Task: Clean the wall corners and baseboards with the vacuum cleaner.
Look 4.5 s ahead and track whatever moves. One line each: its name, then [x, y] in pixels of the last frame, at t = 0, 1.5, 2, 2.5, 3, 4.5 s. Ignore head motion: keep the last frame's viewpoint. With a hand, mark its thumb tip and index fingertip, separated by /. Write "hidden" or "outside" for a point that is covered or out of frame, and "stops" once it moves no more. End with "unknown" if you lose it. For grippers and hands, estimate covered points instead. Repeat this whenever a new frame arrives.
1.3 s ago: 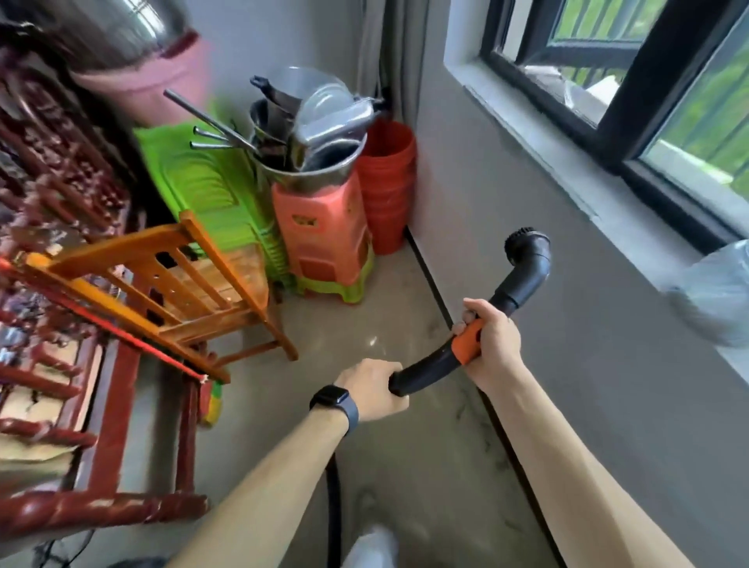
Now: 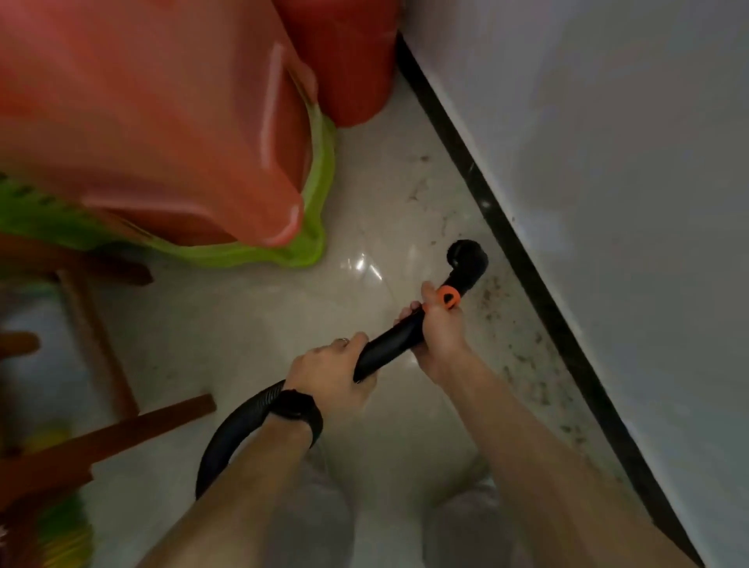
black vacuum hose with orange ring and brush nozzle: [407, 333] [339, 253] [403, 245] [410, 222] [403, 231] [353, 272]
left hand: [374, 369]/[362, 353] [337, 290]/[323, 282] [387, 286]/[376, 268] [391, 264]/[385, 248] [389, 264]/[383, 240] [334, 305]/[328, 289]
right hand: [421, 287]/[422, 297] [338, 213]/[336, 227] [417, 196]/[410, 209] [416, 186]/[411, 190] [412, 186]/[410, 194] [353, 245]/[359, 244]

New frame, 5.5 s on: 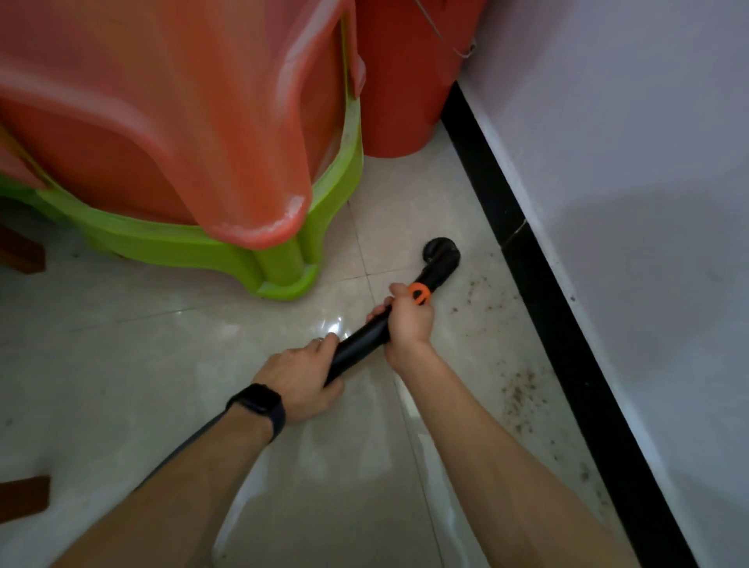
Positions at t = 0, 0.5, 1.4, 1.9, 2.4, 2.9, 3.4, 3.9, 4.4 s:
black vacuum hose with orange ring and brush nozzle: [374, 334] [415, 340] [416, 294] [419, 326] [367, 335] [265, 388] [368, 417] [367, 383] [412, 377]
left hand: [342, 376]/[333, 350] [382, 375]/[375, 348] [401, 332]/[394, 322] [395, 359]/[393, 348] [332, 376]/[334, 338] [235, 428]/[242, 387] [334, 451]/[356, 405] [335, 419]/[350, 374] [379, 408]/[381, 376]
right hand: [386, 294]/[392, 295] [426, 301]/[431, 301] [435, 248]/[445, 258] [446, 284]/[449, 292] [382, 296]/[387, 297] [287, 338]/[297, 344] [393, 376]/[397, 378] [386, 341]/[387, 348] [426, 334]/[430, 339]

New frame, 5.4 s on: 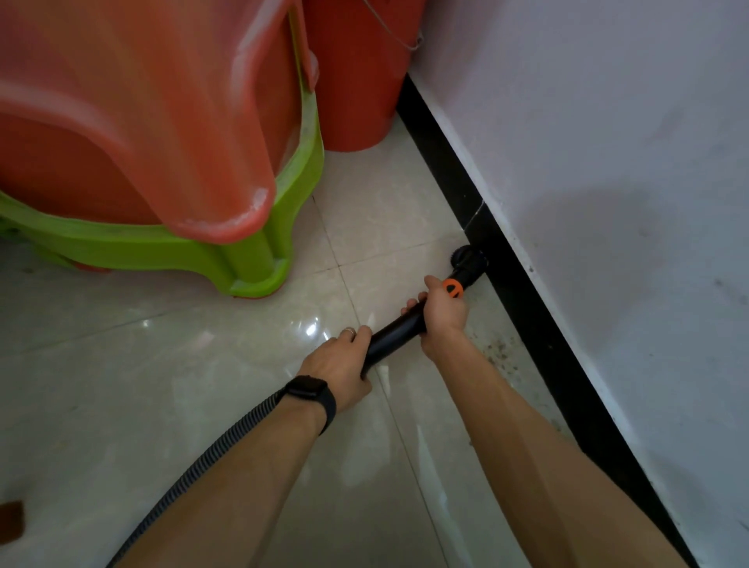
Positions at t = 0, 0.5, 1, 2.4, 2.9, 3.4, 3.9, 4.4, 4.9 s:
black vacuum hose with orange ring and brush nozzle: [410, 324] [336, 368] [389, 361] [387, 346] [340, 374] [390, 373] [415, 348] [382, 376] [328, 415]
left hand: [365, 373]/[365, 341] [260, 412]/[306, 356] [335, 384]/[374, 338] [333, 393]/[370, 332] [278, 411]/[319, 354] [329, 400]/[373, 352] [355, 378]/[392, 329] [319, 406]/[355, 354] [261, 440]/[303, 389]
right hand: [421, 284]/[423, 288] [363, 331]/[368, 333] [410, 325]/[411, 331] [411, 310]/[419, 313] [374, 340]/[382, 343] [420, 339]/[425, 341] [432, 313]/[436, 318] [405, 346]/[413, 347] [359, 384]/[365, 383]

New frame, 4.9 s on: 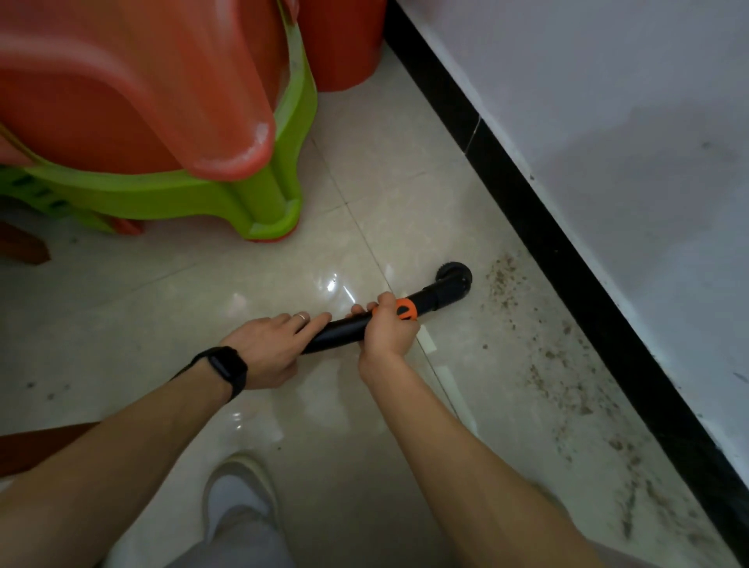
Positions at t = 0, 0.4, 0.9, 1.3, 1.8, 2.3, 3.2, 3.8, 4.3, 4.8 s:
black vacuum hose with orange ring and brush nozzle: [352, 329] [386, 320] [409, 311] [430, 311] [438, 311] [425, 288] [275, 397] [359, 361] [405, 328] [386, 402]
left hand: [298, 354]/[328, 309] [333, 344]/[362, 299] [356, 334]/[385, 293] [377, 332]/[409, 294] [382, 323]/[416, 290] [373, 312]/[403, 273] [232, 452]/[234, 432] [331, 407]/[324, 381] [372, 363]/[371, 336] [332, 441]/[338, 407]
right hand: [377, 300]/[382, 301] [410, 291]/[413, 293] [432, 282]/[435, 285] [452, 282]/[454, 283] [463, 284]/[462, 286] [450, 256]/[450, 261] [290, 346]/[302, 349] [377, 311]/[384, 319] [431, 289]/[440, 292] [433, 367]/[438, 378]

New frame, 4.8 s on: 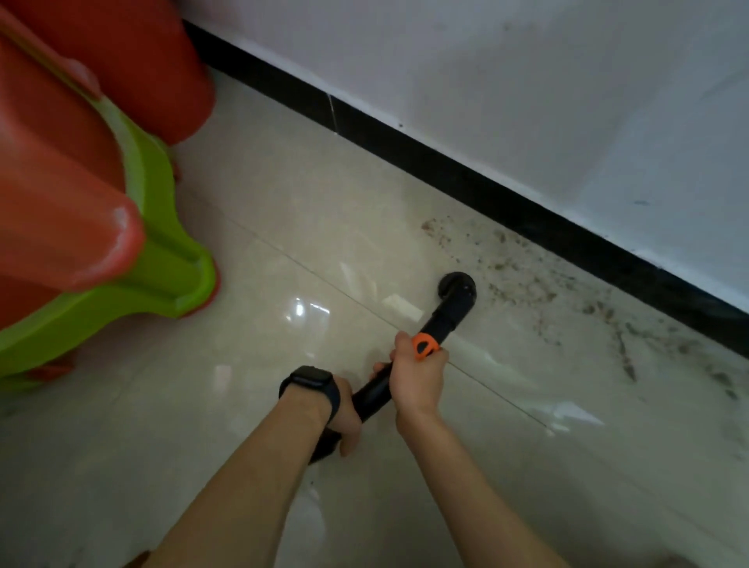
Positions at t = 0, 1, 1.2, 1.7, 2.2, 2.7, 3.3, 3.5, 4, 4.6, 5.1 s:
black vacuum hose with orange ring and brush nozzle: [380, 389] [427, 429] [393, 435] [424, 459] [576, 486] [533, 448] [498, 416] [489, 407] [431, 388] [409, 367] [401, 343]
left hand: [351, 451]/[345, 417] [400, 470]/[395, 452] [353, 491]/[347, 477] [375, 497]/[370, 489] [510, 489]/[510, 469] [477, 465]/[470, 447] [455, 444]/[457, 409] [437, 446]/[441, 414] [394, 427]/[389, 394] [381, 420]/[369, 393] [375, 381]/[362, 354]
right hand: [403, 335]/[414, 342] [458, 378]/[469, 392] [429, 378]/[436, 385] [472, 410]/[470, 419] [630, 459]/[619, 465] [580, 413]/[574, 420] [537, 370]/[533, 377] [527, 362]/[524, 369] [461, 336]/[459, 342] [428, 309]/[428, 316] [403, 291]/[405, 302]

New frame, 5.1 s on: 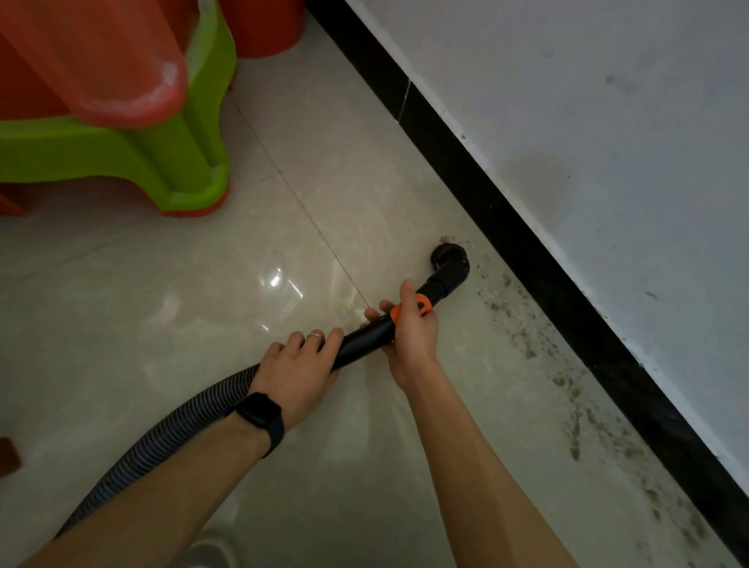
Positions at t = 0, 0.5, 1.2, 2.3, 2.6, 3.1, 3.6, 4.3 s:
black vacuum hose with orange ring and brush nozzle: [379, 333] [391, 316] [412, 311] [398, 365] [405, 352] [409, 319] [379, 382] [411, 386]
left hand: [338, 359]/[337, 327] [358, 344]/[358, 313] [382, 341]/[380, 315] [388, 392]/[372, 357] [398, 375]/[383, 345] [408, 338]/[393, 320] [368, 404]/[358, 378] [393, 408]/[379, 376]
right hand: [403, 283]/[398, 297] [413, 269]/[407, 279] [429, 268]/[432, 279] [428, 325]/[436, 332] [436, 311]/[444, 319] [441, 276]/[451, 286] [427, 343]/[431, 355] [444, 347]/[453, 357]

